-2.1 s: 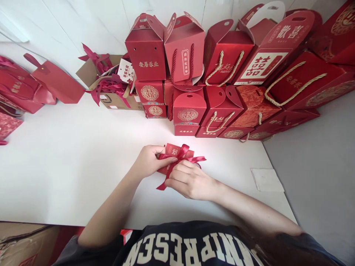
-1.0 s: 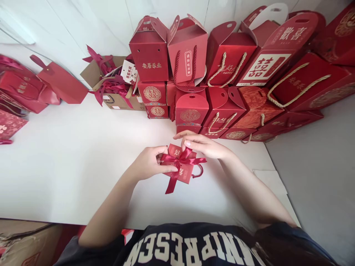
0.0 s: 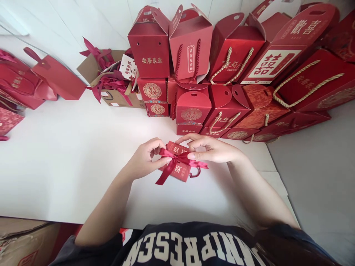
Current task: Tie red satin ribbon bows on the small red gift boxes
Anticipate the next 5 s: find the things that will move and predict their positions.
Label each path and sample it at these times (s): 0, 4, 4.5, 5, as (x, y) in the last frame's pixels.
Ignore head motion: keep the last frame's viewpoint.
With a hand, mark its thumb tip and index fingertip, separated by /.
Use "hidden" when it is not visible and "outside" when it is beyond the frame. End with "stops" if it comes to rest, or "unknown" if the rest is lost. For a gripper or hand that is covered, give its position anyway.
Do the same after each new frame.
small red gift box with ribbon bow and white label: (177, 161) outside stops
small red gift box with gold emblem and cord handles: (344, 35) (344, 35) outside (183, 161)
left hand: (169, 158)/(164, 156) (189, 116)/(189, 88) (181, 112)/(178, 86) (107, 87)/(104, 81)
right hand: (188, 159)/(194, 163) (262, 172)/(266, 148) unknown

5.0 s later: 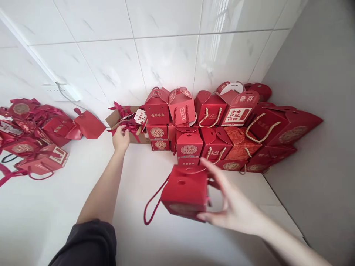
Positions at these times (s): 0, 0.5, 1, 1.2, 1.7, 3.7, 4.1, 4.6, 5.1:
small red gift box with gold emblem and cord handles: (186, 191) (179, 187) (183, 189) (183, 189) (183, 189) (183, 189) (183, 189) (183, 189) (180, 187)
red satin ribbon: hidden (127, 118) (162, 141) (198, 165) (203, 162) (202, 186) (194, 178) (193, 176) (193, 174)
left hand: (128, 130)/(127, 126) (127, 122)/(126, 125) unknown
right hand: (202, 212)/(208, 159) (190, 206)/(191, 175) (201, 176)/(196, 158) (192, 172)/(180, 167) (212, 152)/(204, 154) (204, 184)/(205, 178) (205, 158)/(198, 157) unknown

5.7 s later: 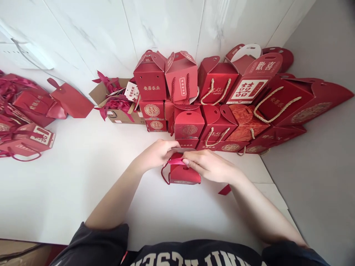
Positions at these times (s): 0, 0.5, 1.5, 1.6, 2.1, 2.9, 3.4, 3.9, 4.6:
small red gift box with gold emblem and cord handles: (184, 169) (182, 173) (178, 171) (177, 172) (181, 162) (177, 163) stops
red satin ribbon: (179, 160) (182, 159) (188, 161) (189, 162) (185, 158) (191, 159) (212, 162) (201, 162) (189, 157)
left hand: (174, 152)/(176, 157) (185, 158)/(184, 139) (176, 181)/(180, 136) (174, 181)/(183, 138) (179, 157)/(176, 155) (179, 156)/(183, 148) (176, 155)/(178, 155) (182, 156)/(182, 160) (181, 154)/(180, 150)
right hand: (186, 162)/(194, 168) (190, 159)/(195, 172) (193, 162)/(200, 173) (194, 162)/(202, 174) (192, 161)/(196, 171) (188, 151)/(185, 160) (198, 156)/(213, 169) (193, 156)/(201, 169) (185, 152)/(189, 152)

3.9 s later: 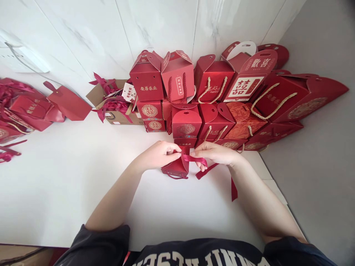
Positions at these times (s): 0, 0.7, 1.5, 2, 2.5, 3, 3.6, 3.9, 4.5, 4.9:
small red gift box with gold emblem and cord handles: (176, 163) (176, 162) (177, 162) (177, 163) (179, 164) (180, 163) (177, 163) (175, 163) (175, 171) (173, 176)
red satin ribbon: (200, 161) (188, 156) (220, 163) (220, 163) (175, 157) (179, 157) (187, 161) (178, 160) (174, 165) (177, 166)
left hand: (180, 155)/(181, 159) (179, 154)/(178, 150) (165, 158)/(171, 146) (168, 159)/(172, 146) (168, 155)/(162, 160) (137, 144)/(133, 148) (176, 160)/(165, 154) (170, 158)/(165, 152) (151, 157)/(146, 164) (158, 146)/(159, 158)
right hand: (191, 155)/(200, 168) (183, 151)/(188, 151) (178, 155)/(174, 161) (178, 156)/(174, 162) (180, 154)/(176, 154) (196, 151)/(199, 157) (185, 160)/(198, 163) (183, 162)/(192, 165) (192, 165)/(198, 171) (196, 148)/(198, 158)

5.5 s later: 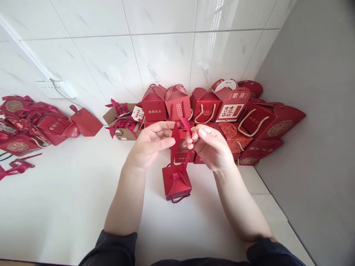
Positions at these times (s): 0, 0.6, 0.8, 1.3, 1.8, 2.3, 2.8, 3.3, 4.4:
red satin ribbon: (181, 159) (171, 151) (169, 160) (168, 173) (167, 176) (180, 150) (180, 148) (174, 148) (182, 149)
left hand: (174, 140)/(176, 127) (178, 129)/(172, 129) (170, 130)/(167, 131) (151, 131)/(154, 138) (128, 128)/(135, 134) (179, 140)/(179, 138) (185, 137)/(183, 138) (178, 133)/(175, 134) (190, 138)/(191, 148)
right hand: (198, 129)/(194, 141) (189, 132)/(187, 139) (192, 138)/(191, 144) (190, 172)/(185, 173) (211, 168)/(211, 170) (195, 141)/(196, 138) (189, 129)/(194, 145) (188, 133)/(181, 135) (191, 133)/(191, 139)

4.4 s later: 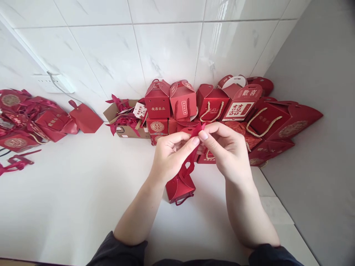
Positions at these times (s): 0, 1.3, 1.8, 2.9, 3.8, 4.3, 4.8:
small red gift box with gold emblem and cord handles: (180, 185) (189, 186) stops
red satin ribbon: (191, 150) (190, 157) (191, 155) (184, 170) (193, 174) (185, 170) (182, 175)
left hand: (201, 138)/(201, 149) (188, 188)/(190, 183) (189, 187)/(192, 184) (191, 187)/(190, 186) (192, 181)/(192, 186) (194, 183)/(191, 178) unknown
right hand: (202, 133)/(201, 139) (191, 138)/(196, 148) (199, 134)/(202, 144) (192, 179)/(190, 177) (198, 179)/(196, 170) (177, 158)/(171, 161) (185, 172)/(176, 170)

